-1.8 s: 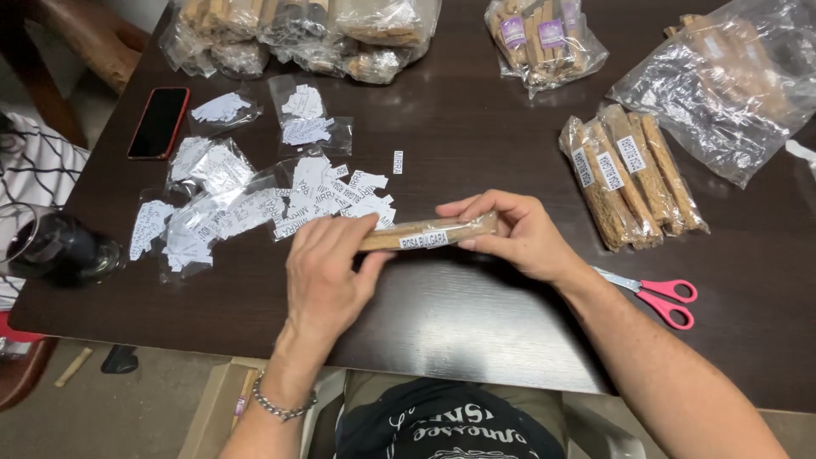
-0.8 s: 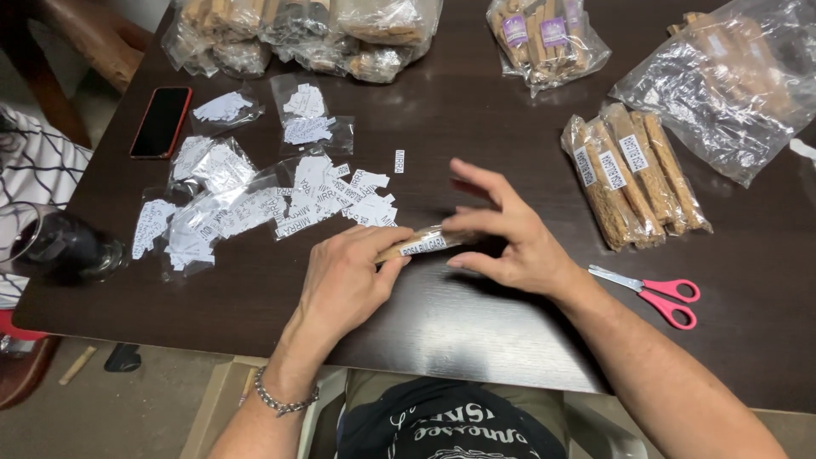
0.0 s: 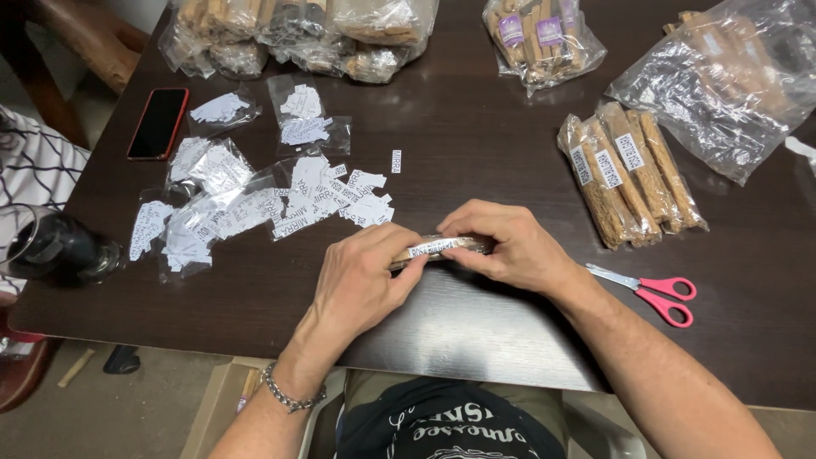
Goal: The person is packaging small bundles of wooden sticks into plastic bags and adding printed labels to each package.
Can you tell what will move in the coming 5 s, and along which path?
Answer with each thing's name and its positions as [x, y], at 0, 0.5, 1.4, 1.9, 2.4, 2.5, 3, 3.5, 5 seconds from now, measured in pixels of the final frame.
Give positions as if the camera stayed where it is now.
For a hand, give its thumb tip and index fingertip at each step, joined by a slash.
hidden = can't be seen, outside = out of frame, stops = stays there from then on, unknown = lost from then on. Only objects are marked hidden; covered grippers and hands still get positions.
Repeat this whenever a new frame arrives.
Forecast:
single labeled packet of sticks: [432, 249] [432, 252] [443, 262] [518, 199] [506, 173] [493, 168] [495, 157] [486, 168] [486, 168]
bunch of Rosa Bulgara stick packets: [629, 175] [629, 175] [629, 175] [627, 176] [563, 175] [550, 173] [554, 170] [545, 176] [545, 176]
empty clear plastic bag: [717, 87] [717, 87] [717, 87] [717, 87] [717, 87] [717, 87] [717, 87] [723, 88] [617, 306]
left hand: [428, 257]/[425, 247] [415, 260]/[418, 250] [430, 283]/[431, 238] [537, 185]/[514, 176] [544, 180]/[503, 156] [538, 181]/[493, 151] [573, 276]/[574, 179] [569, 266]/[573, 193] [521, 353]/[530, 325]
right hand: [444, 252]/[441, 242] [453, 254]/[449, 247] [464, 269]/[452, 193] [668, 191]/[696, 153] [577, 199]/[584, 166] [581, 198]/[585, 169] [655, 159]/[670, 135] [754, 144]/[753, 143] outside

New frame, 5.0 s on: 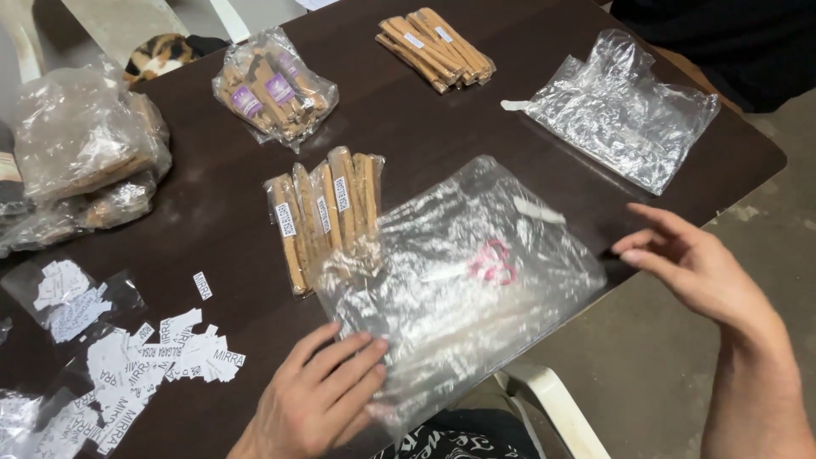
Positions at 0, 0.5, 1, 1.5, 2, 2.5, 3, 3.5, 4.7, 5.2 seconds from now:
empty clear plastic bag: [453, 291] [457, 317] [457, 318] [494, 315] [484, 304] [475, 299] [442, 315] [355, 297] [361, 333] [334, 313]
empty clear plastic bag: [621, 112] [621, 112] [621, 112] hidden hidden hidden hidden hidden [618, 109] [575, 94]
left hand: [385, 403]/[381, 370] [318, 282]/[293, 264] [337, 316]/[311, 314] [343, 324]/[346, 315] [330, 325]/[330, 336] [318, 343]/[316, 346] [383, 287]/[370, 306] [305, 294]/[325, 293] [317, 365]/[306, 330] [310, 351]/[238, 303]
right hand: [630, 256]/[627, 209] [528, 212]/[507, 166] [499, 185]/[471, 170] [495, 209]/[482, 199] [529, 181]/[513, 145] [533, 140]/[529, 108] [509, 138]/[509, 142] [507, 227]/[489, 210] [660, 150]/[706, 124] [615, 131]/[631, 112]

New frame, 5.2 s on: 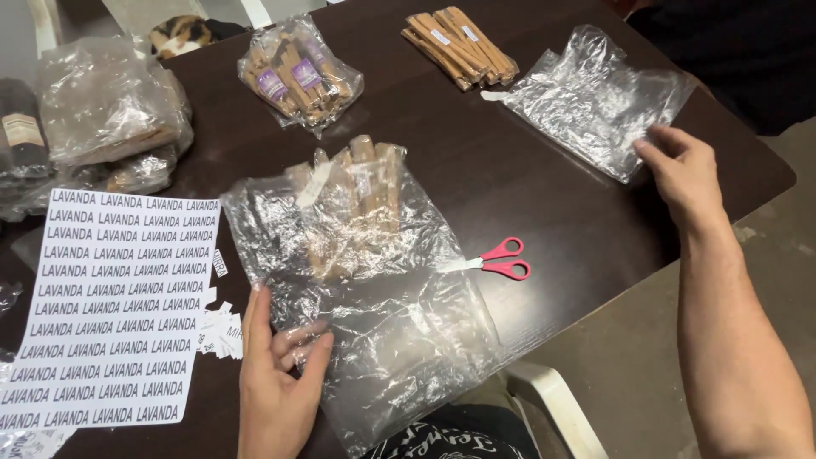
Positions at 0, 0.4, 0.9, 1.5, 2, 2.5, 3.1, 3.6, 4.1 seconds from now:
empty clear plastic bag: [363, 300] [302, 357] [302, 357] [302, 357] [302, 357] [302, 357] [302, 357] [302, 357] [333, 360]
empty clear plastic bag: [597, 105] [604, 118] [311, 294] [306, 298] outside [221, 388] [335, 304] [343, 304] [341, 332]
left hand: [327, 339]/[257, 287] [392, 359]/[344, 292] [369, 407]/[388, 324] [318, 425]/[317, 360] outside [447, 377]/[372, 255] [288, 331]/[211, 299] [317, 365]/[244, 313] [296, 317]/[301, 293]
right hand: [635, 143]/[650, 126] [559, 226]/[609, 175] [421, 409]/[402, 389] [398, 435]/[410, 365] [452, 302]/[447, 251] [379, 405]/[393, 269] [412, 220]/[419, 151] [424, 244]/[432, 184] [437, 257]/[418, 220]

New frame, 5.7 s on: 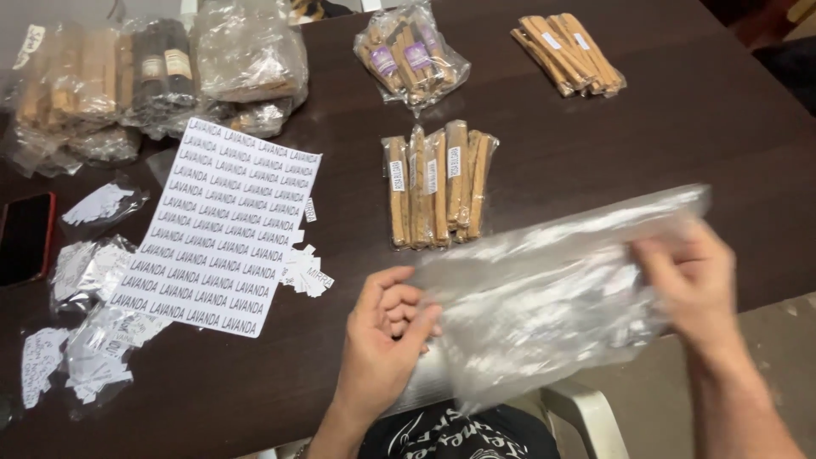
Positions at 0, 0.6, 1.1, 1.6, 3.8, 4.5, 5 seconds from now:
empty clear plastic bag: [555, 300] [722, 130] stops
empty clear plastic bag: [561, 291] [721, 124] stops
sheet of LAVANDA labels: [218, 226] [218, 226] [236, 219] [84, 159] [664, 35] stops
bunch of labeled stick packets: [567, 55] [567, 55] [567, 55] [567, 55] [567, 55] [558, 38] [585, 35]
left hand: [433, 312]/[413, 277] [208, 264]/[167, 240] [198, 200]/[159, 165] outside/[24, 176] [371, 354]/[367, 330] [351, 336]/[341, 302] unknown

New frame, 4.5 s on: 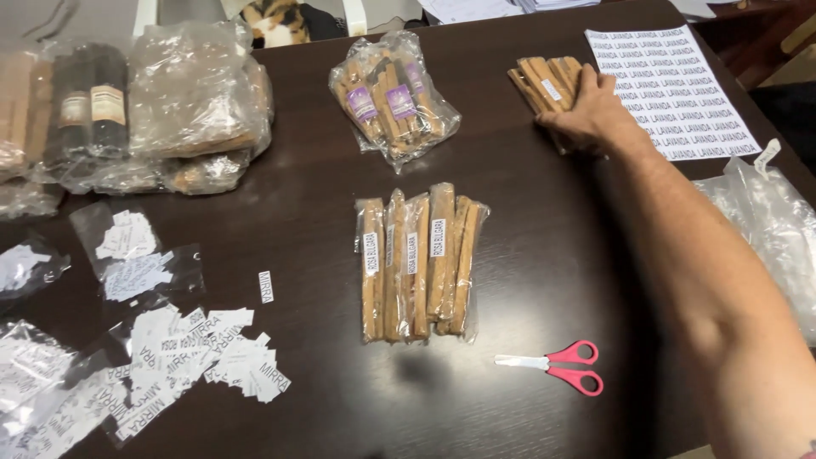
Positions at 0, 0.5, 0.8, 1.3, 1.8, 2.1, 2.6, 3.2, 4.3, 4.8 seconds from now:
single labeled packet of sticks: [371, 269] [371, 269] [371, 269] [430, 225] [464, 139] [480, 119] [486, 138] stops
bunch of Rosa Bulgara stick packets: [432, 264] [432, 264] [432, 264] [484, 243] [513, 139] [524, 124] stops
bunch of labeled stick packets: [561, 99] [593, 118] stops
bag of purple-labeled stick bundles: [393, 101] [393, 101] [393, 101] [393, 101] [393, 101] [393, 101] [391, 97] [390, 119] stops
clear bag of wood pieces: [198, 92] [198, 92] [198, 92] [198, 92] [198, 92] [198, 92] [198, 92] [197, 91] [202, 104] [220, 88]
right hand: [540, 116]/[580, 70] [532, 138]/[586, 73] [453, 353]/[459, 245] [511, 324]/[506, 237] [546, 196]/[536, 137] [548, 226]/[558, 164] [549, 217]/[562, 173] [549, 214]/[555, 178] [546, 212]/[548, 191] [547, 212]/[545, 197]

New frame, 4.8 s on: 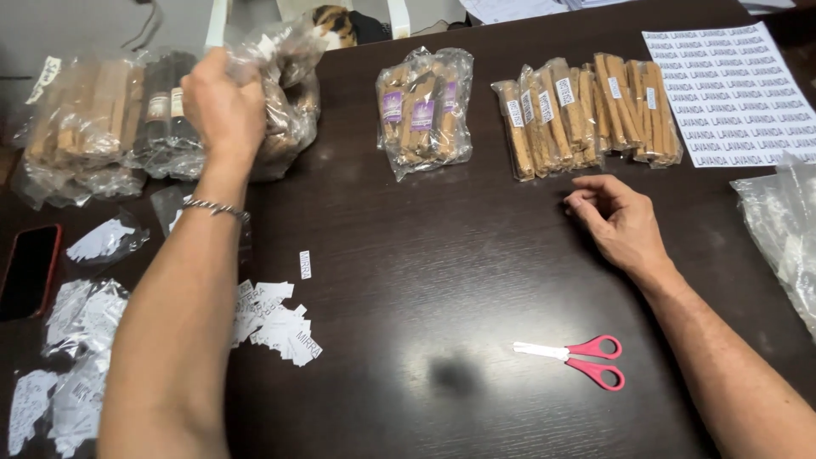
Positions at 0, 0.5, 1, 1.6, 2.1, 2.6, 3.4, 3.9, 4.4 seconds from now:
clear bag of wood pieces: [274, 83] [284, 235] [396, 364] [441, 419] [419, 453] [430, 450] [426, 429] [426, 420] [409, 431]
pink-handled scissors: [573, 356] [572, 366] [641, 297] stops
left hand: [246, 70]/[245, 81] [247, 213]/[253, 230] [379, 347]/[373, 351] [410, 400]/[413, 388] [418, 373]/[416, 368] outside/[407, 442] outside/[450, 455] outside/[451, 457] outside
right hand: [573, 202]/[572, 188] [568, 342]/[546, 286] [584, 361]/[578, 330] [470, 409]/[473, 405] [453, 446]/[443, 421] [454, 382]/[449, 369] [480, 363]/[487, 365] [482, 334]/[484, 319] [480, 323]/[479, 323]

